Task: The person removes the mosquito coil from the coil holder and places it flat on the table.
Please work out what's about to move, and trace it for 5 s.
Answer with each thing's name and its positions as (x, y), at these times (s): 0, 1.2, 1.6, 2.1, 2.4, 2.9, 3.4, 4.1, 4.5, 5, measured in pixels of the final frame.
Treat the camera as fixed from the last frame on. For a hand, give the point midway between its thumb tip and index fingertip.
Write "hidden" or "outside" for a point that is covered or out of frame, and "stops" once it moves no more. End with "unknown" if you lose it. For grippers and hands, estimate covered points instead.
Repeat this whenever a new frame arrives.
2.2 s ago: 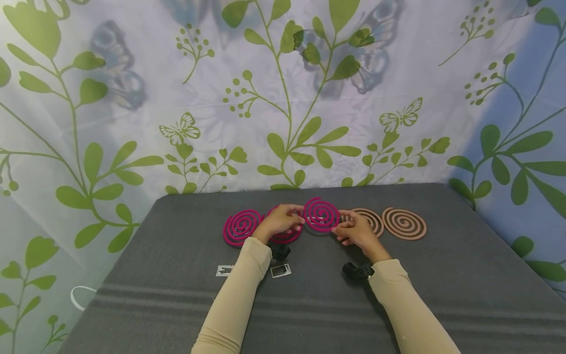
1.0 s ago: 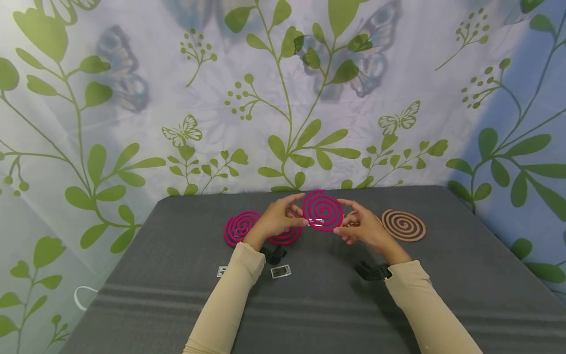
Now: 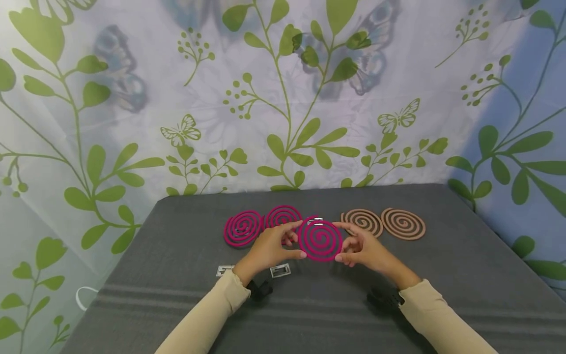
pink spiral mosquito coil: (319, 240) (319, 269) stops
left hand: (309, 239) (305, 271) (303, 272) (303, 271) (303, 270) (300, 258) (286, 233) (275, 231) stops
right hand: (338, 241) (337, 265) (338, 267) (338, 267) (338, 265) (338, 258) (338, 250) (322, 229) (310, 220) (300, 221)

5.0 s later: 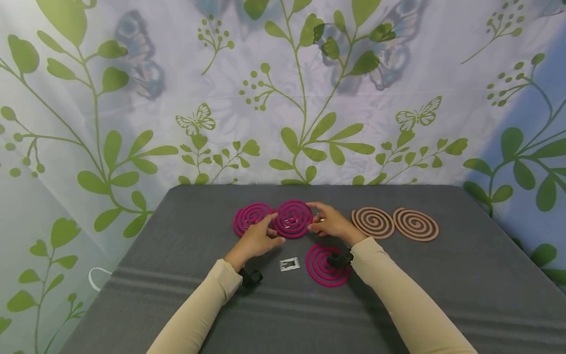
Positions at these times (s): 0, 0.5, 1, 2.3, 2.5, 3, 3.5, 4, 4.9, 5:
pink spiral mosquito coil: (293, 219) (294, 219) (293, 218) (296, 213) (299, 213) (309, 216) (321, 225) (337, 237) (362, 251) (365, 253)
left hand: (285, 228) (284, 226) (282, 223) (285, 216) (287, 216) (296, 219) (308, 227) (322, 238) (348, 250) (351, 251)
right hand: (311, 217) (312, 218) (314, 217) (318, 212) (320, 213) (329, 217) (340, 224) (355, 238) (382, 251) (386, 252)

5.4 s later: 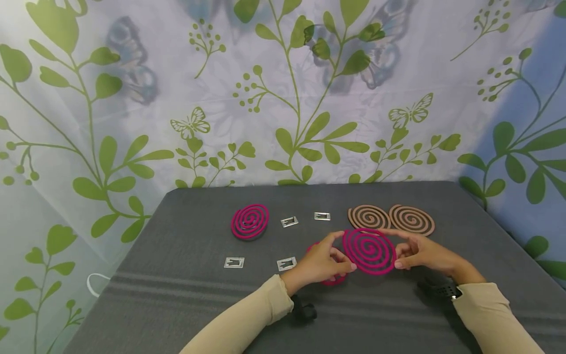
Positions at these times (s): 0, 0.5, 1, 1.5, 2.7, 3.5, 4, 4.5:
left hand: (356, 250) (361, 254) (359, 256) (358, 258) (362, 260) (360, 248) (336, 239) (294, 221)
right hand: (390, 248) (397, 251) (396, 253) (397, 254) (397, 254) (383, 244) (365, 237) (343, 232)

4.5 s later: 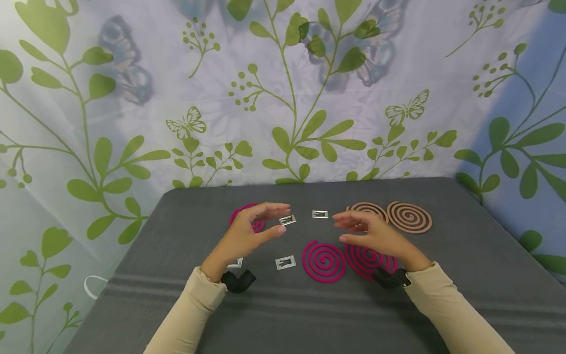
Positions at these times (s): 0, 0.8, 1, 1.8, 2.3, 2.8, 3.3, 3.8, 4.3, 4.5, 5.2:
left hand: (291, 220) (246, 202) (239, 203) (227, 209) (229, 215) (231, 223) (231, 225) (233, 224) (232, 222) (233, 221) (237, 215)
right hand: (341, 230) (312, 225) (304, 225) (287, 217) (277, 215) (267, 214) (266, 217) (266, 219) (265, 216) (266, 214) (272, 208)

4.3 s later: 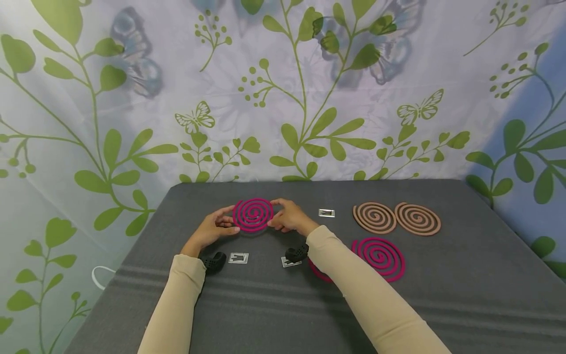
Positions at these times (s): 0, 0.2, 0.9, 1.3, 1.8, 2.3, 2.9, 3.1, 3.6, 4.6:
pink spiral mosquito coil: (253, 214) (254, 213) (259, 208) (266, 206) (278, 204) (296, 209) (316, 219) (324, 223) (345, 228) (387, 237)
left hand: (239, 218) (240, 217) (244, 212) (251, 208) (262, 206) (280, 210) (301, 221) (310, 224) (331, 228) (372, 235)
right hand: (273, 214) (273, 212) (280, 206) (287, 203) (300, 203) (318, 208) (338, 218) (345, 222) (366, 227) (407, 237)

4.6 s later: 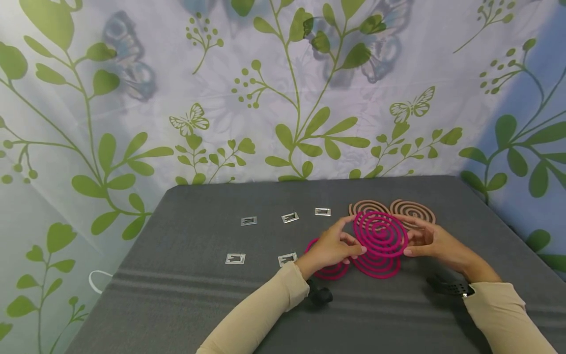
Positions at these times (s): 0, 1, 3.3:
pink spiral mosquito coil: (381, 234) (413, 245) hidden
left hand: (367, 233) (397, 245) unknown
right hand: (401, 233) (437, 244) unknown

